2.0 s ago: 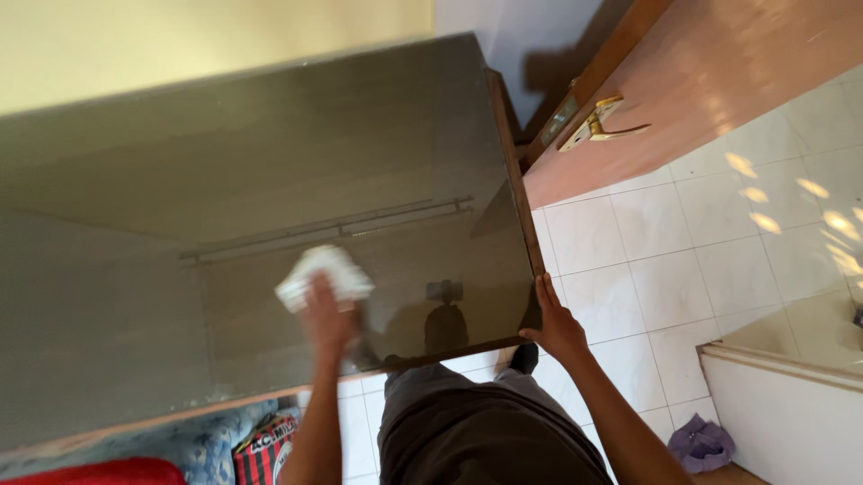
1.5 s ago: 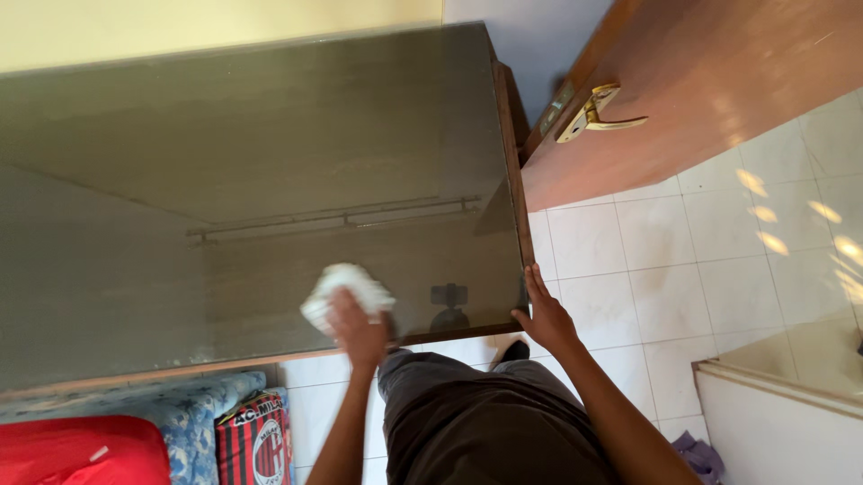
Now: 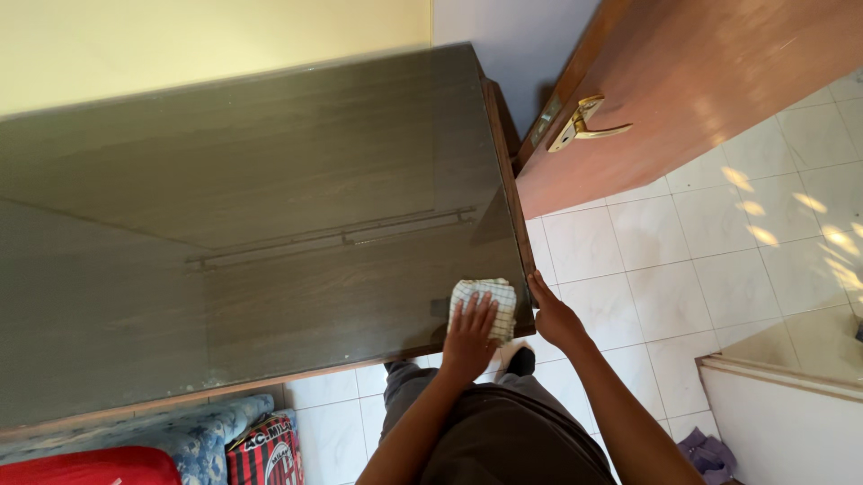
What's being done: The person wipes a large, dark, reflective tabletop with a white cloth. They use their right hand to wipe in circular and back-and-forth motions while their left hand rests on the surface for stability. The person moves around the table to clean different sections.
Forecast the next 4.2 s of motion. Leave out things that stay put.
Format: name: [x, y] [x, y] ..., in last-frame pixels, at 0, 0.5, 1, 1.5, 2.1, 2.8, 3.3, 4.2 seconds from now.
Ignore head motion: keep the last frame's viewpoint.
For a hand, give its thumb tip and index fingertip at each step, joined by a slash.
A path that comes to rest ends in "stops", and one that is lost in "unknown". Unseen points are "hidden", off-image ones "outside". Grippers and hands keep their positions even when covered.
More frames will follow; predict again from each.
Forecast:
white checked cloth: [483, 306] [300, 296] [475, 288] [488, 289] [467, 173] [270, 238] [486, 191] [323, 241]
left hand: [497, 342]/[489, 302] [333, 306]/[302, 286] [492, 313]/[478, 280] [511, 311]/[495, 279] [484, 196]/[472, 164] [302, 237]/[266, 227] [497, 212]/[482, 179] [365, 238]/[333, 223]
right hand: [546, 317]/[531, 274] [544, 318]/[530, 276] [546, 305]/[534, 274] [543, 293]/[538, 265] [513, 318]/[510, 253] [510, 303]/[506, 233] [509, 295]/[508, 241] [516, 314]/[512, 252]

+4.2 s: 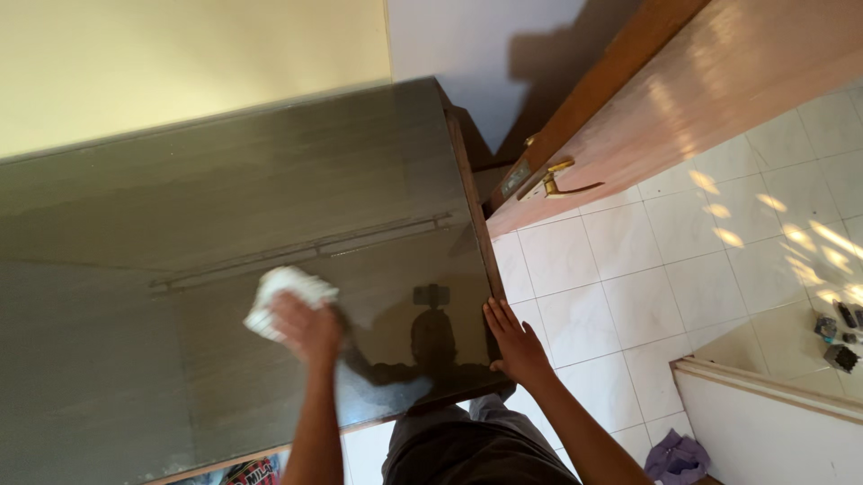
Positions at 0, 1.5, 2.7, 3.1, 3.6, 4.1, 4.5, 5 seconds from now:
white checked cloth: [289, 302] [471, 281] [468, 318] [410, 291] [466, 321] [368, 263] [330, 166] [391, 103]
left hand: [334, 294]/[298, 281] [480, 303]/[468, 270] [486, 343]/[471, 308] [436, 308]/[413, 281] [485, 348]/[472, 311] [398, 285]/[372, 255] [358, 186]/[330, 157] [409, 125]/[392, 90]
right hand: [494, 371]/[487, 306] [501, 367]/[496, 307] [505, 339]/[502, 306] [505, 338]/[505, 303] [501, 336]/[503, 294] [462, 302]/[468, 249] [433, 300]/[455, 225] [431, 294]/[454, 223]

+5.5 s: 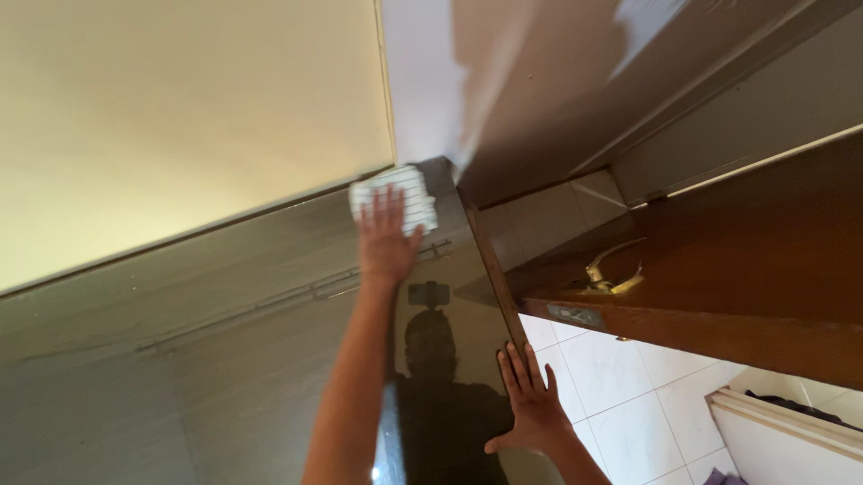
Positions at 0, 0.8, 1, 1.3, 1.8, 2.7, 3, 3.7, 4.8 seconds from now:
white checked cloth: [394, 201] [433, 183] [442, 198] [470, 269] [408, 378] [364, 458] [479, 459] [538, 411] [400, 389]
left hand: [420, 224]/[397, 188] [461, 208]/[440, 172] [470, 224]/[451, 187] [492, 296]/[477, 256] [450, 394]/[417, 363] [412, 463]/[371, 443] [508, 484]/[479, 448] outside outside
right hand: [486, 455]/[504, 355] [486, 455]/[504, 355] [489, 458]/[507, 357] [494, 471]/[511, 363] outside/[573, 455] outside outside/[560, 479] [503, 445]/[517, 405] [387, 433]/[379, 405]

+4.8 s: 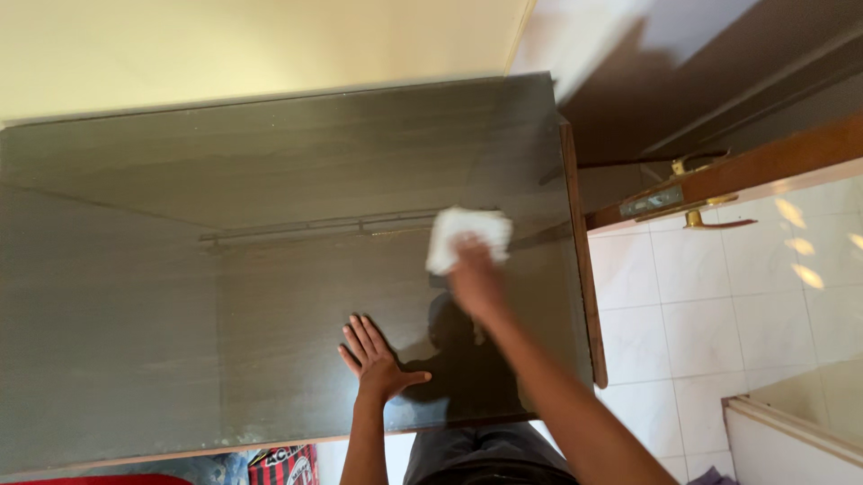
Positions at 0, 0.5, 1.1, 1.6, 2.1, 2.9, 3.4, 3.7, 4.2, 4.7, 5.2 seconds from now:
white checked cloth: [468, 240] [548, 262] [470, 331] [491, 300] [574, 318] [497, 327] [472, 254] [513, 188] [494, 166] [518, 271] [462, 351]
right hand: [450, 273]/[448, 249] [524, 290]/[521, 265] [476, 355]/[464, 331] [483, 333]/[476, 309] [568, 339]/[567, 310] [518, 345]/[497, 325] [489, 270]/[481, 245] [497, 221]/[499, 196] [485, 200]/[484, 174] [522, 300]/[526, 273] [524, 368]/[523, 343]

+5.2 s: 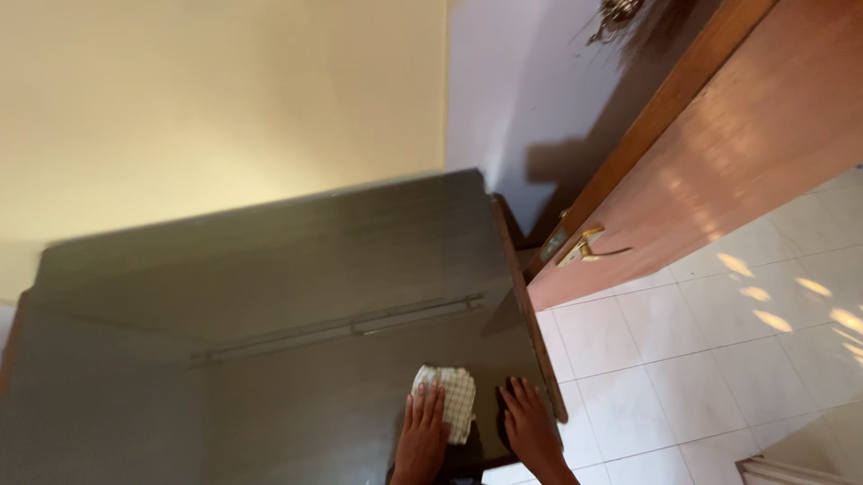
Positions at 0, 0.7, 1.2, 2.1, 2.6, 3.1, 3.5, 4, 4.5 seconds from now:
white checked cloth: [444, 400] [333, 424] [184, 460] [293, 431] [167, 473] [423, 425] [297, 445] [395, 392] [250, 370]
left hand: [452, 421]/[442, 385] [355, 450]/[335, 422] [200, 478]/[184, 451] [301, 464]/[302, 432] [201, 482]/[176, 462] [437, 456]/[424, 419] [330, 454]/[300, 434] [407, 418]/[390, 385] [285, 374]/[255, 354]
right hand: [506, 411]/[502, 387] [494, 423]/[501, 390] [459, 431]/[481, 397] outside/[410, 453] [439, 471]/[450, 436] [496, 439]/[506, 401] [487, 435]/[497, 388] [472, 435]/[482, 379] [467, 443]/[482, 376]

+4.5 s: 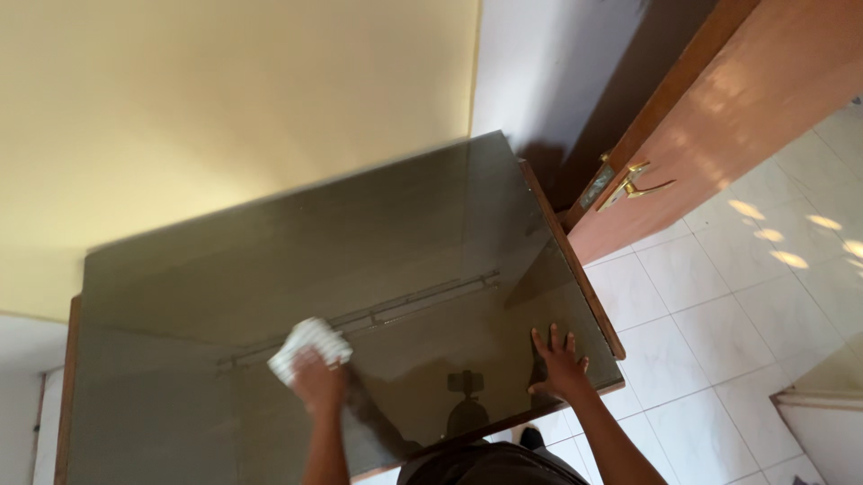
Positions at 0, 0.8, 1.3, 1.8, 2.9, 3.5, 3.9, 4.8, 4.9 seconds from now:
white checked cloth: [310, 350] [416, 302] [386, 280] [447, 268] [380, 343] [395, 379] [420, 391] [483, 386] [449, 391]
left hand: [343, 351]/[311, 334] [428, 330]/[419, 309] [405, 301]/[390, 276] [457, 294]/[454, 266] [399, 367]/[380, 341] [427, 393]/[408, 374] [445, 414]/[424, 386] [504, 407]/[486, 375] [476, 411]/[455, 382]
right hand: [529, 394]/[533, 330] [526, 397]/[530, 331] [524, 397]/[528, 330] [524, 396]/[528, 329] [531, 393]/[539, 333] [535, 394]/[541, 334] [536, 390]/[546, 335] [546, 388]/[541, 339] [544, 385]/[541, 337]

